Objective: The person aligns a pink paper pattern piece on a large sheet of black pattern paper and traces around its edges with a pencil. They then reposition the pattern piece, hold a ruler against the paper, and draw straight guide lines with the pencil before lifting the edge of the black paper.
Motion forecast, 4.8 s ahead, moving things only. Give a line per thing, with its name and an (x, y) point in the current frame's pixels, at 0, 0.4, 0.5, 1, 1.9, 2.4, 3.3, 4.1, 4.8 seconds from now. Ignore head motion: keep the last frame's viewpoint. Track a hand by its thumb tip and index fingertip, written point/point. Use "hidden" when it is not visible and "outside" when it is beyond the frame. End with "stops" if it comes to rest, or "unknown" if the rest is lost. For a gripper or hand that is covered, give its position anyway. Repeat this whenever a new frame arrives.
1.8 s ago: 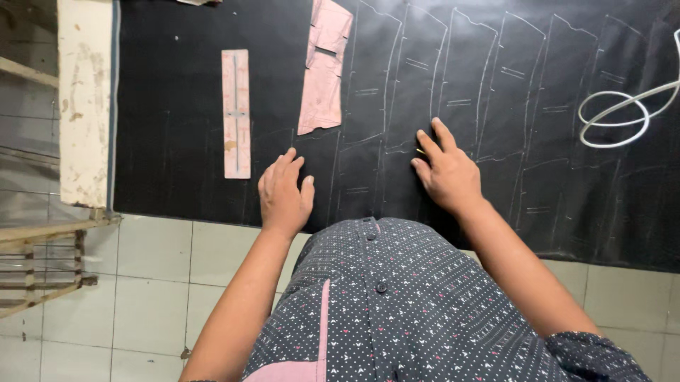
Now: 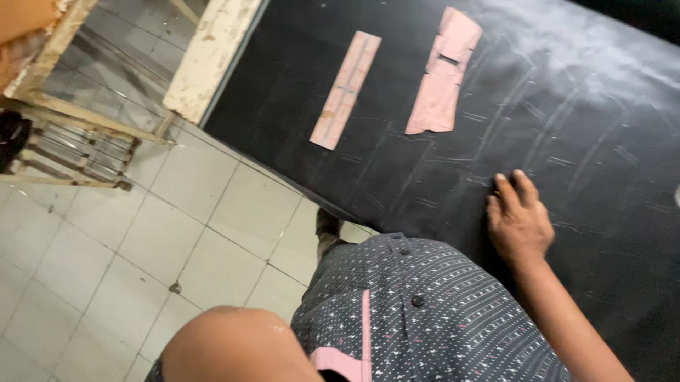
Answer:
curved pink pattern piece: (444, 72) (444, 72) (444, 72) (444, 72) (597, 28) (619, 29) (619, 29) (620, 44) outside
thin yellow pencil: hidden (543, 209) (548, 214) (477, 177) (602, 107) (550, 130) (547, 145) hidden hidden
right hand: (492, 202)/(501, 179) (538, 210)/(542, 206) (544, 214)/(547, 210) (465, 175)/(501, 162) (573, 109)/(581, 112) (540, 129)/(562, 124) (537, 141)/(556, 139) (545, 116)/(585, 121) (407, 34)/(416, 26)

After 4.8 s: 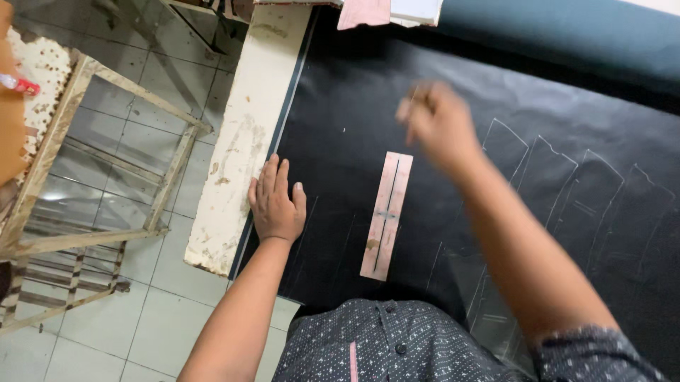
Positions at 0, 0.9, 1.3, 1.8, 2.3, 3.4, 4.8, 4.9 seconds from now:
rectangular pink pattern strip with slit: (386, 215) (406, 209) (434, 230) (422, 159) (330, 127) (333, 127) (319, 121) (319, 121)
thin yellow pencil: hidden hidden (443, 271) (406, 225) (367, 176) (376, 169) hidden hidden
left hand: (298, 187)/(283, 162) (335, 195)/(320, 163) (383, 219)/(403, 191) (309, 152)/(315, 124) (332, 168)/(342, 134) (331, 167)/(343, 135) (326, 166)/(334, 131) (326, 166)/(334, 131)
right hand: (404, 112)/(409, 100) (391, 257)/(435, 230) (433, 269)/(439, 270) (430, 204)/(443, 199) (359, 175)/(367, 161) (368, 177)/(368, 159) (343, 202)/(356, 154) (345, 200)/(355, 154)

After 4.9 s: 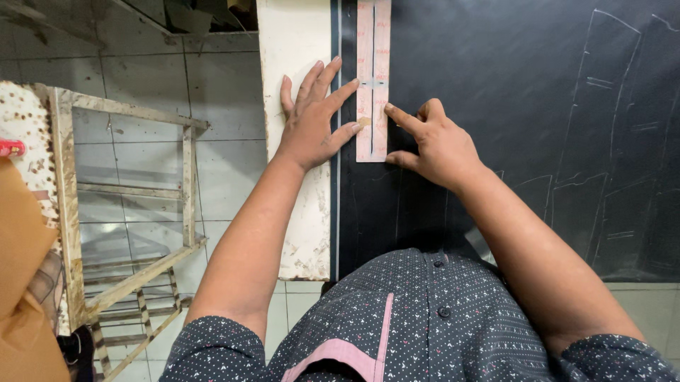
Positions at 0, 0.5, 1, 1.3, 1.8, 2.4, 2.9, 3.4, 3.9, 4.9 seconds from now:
thin yellow pencil: hidden hidden hidden hidden (390, 78) (348, 137) (358, 68) outside outside (387, 163)
left hand: (359, 129)/(357, 85) (361, 129)/(358, 87) (359, 129)/(358, 87) (359, 127)/(362, 90) (392, 153)/(381, 125) (404, 168)/(401, 155) (392, 116)/(370, 92) (373, 113)/(374, 77) (369, 111)/(375, 75) (354, 137)/(364, 88)
right hand: (392, 160)/(389, 105) (393, 156)/(388, 106) (389, 159)/(388, 106) (389, 158)/(388, 105) (388, 97)/(386, 92) (345, 151)/(346, 150) (362, 25)/(365, 31) outside (405, 1)/(403, 3) (388, 170)/(385, 163)

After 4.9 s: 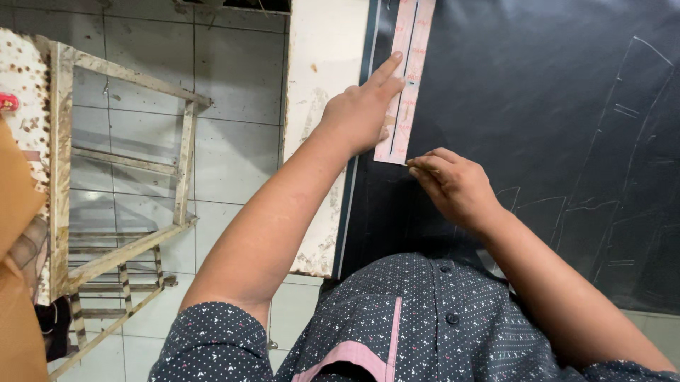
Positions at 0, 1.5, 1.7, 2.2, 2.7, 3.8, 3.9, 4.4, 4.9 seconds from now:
rectangular pink pattern strip with slit: (405, 82) (404, 86) (406, 86) (404, 84) (434, 86) (433, 91) stops
thin yellow pencil: (413, 164) (437, 6) (444, 38) (461, 113) (454, 130) (454, 130) (454, 133) stops
left hand: (380, 134)/(398, 86) (381, 137)/(388, 102) (379, 135)/(392, 91) (373, 137)/(385, 84) (405, 148)/(418, 87) (405, 152)/(417, 104) (405, 151)/(417, 104) (407, 154)/(417, 105) (406, 146)/(418, 101)
right hand: (414, 172)/(412, 165) (437, 5)/(435, 1) (418, 43)/(426, 46) (457, 119)/(455, 102) (440, 148)/(448, 107) (436, 155)/(446, 112) stops

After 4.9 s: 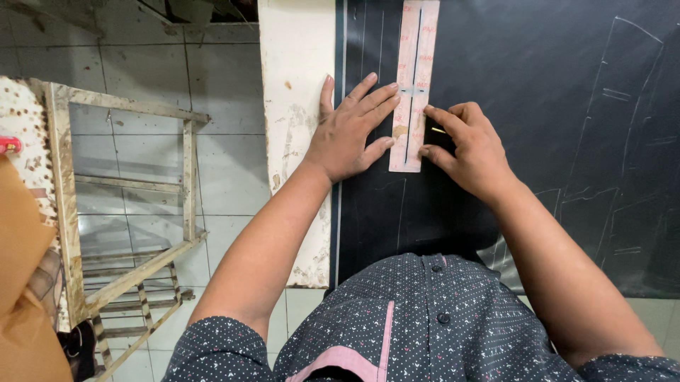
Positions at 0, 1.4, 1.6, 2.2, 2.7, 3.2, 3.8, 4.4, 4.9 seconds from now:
thin yellow pencil: (439, 131) hidden (477, 8) outside (435, 86) (429, 173) (427, 166) (419, 98) (436, 15)
left hand: (392, 146)/(399, 99) (394, 147)/(408, 101) (391, 140)/(411, 98) (400, 125)/(424, 101) (395, 129)/(425, 99) (401, 139)/(403, 105) (396, 142)/(396, 117) stops
right hand: (424, 153)/(428, 108) (458, 79)/(453, 78) (462, 14)/(459, 11) outside (446, 55)/(451, 54) (434, 182)/(436, 175) (417, 172)/(418, 165) (423, 102)/(428, 96) (442, 17)/(442, 9)

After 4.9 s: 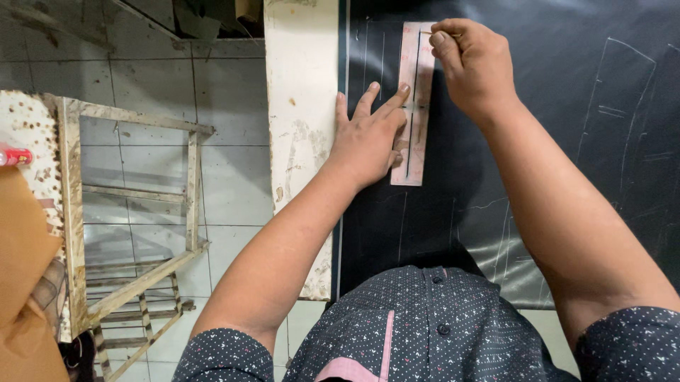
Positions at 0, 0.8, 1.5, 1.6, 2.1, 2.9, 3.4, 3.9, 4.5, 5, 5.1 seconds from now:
rectangular pink pattern strip with slit: (413, 105) (406, 102) (406, 102) (406, 102) (405, 102) (460, 105) (442, 108) (437, 107) stops
thin yellow pencil: (431, 33) (450, 102) (464, 153) (466, 153) (420, 46) (469, 181) (458, 153) stops
left hand: (396, 158)/(395, 134) (358, 170)/(351, 135) (331, 175)/(315, 151) (332, 175)/(315, 151) (333, 176)/(319, 153) (365, 161)/(354, 126) (405, 163)/(418, 103) stops
right hand: (437, 35)/(437, 28) (474, 145)/(474, 129) (463, 154)/(463, 137) (463, 153)/(464, 137) (407, 84)/(421, 14) (453, 172)/(456, 149) (440, 185)/(452, 124) (435, 187)/(445, 125) stops

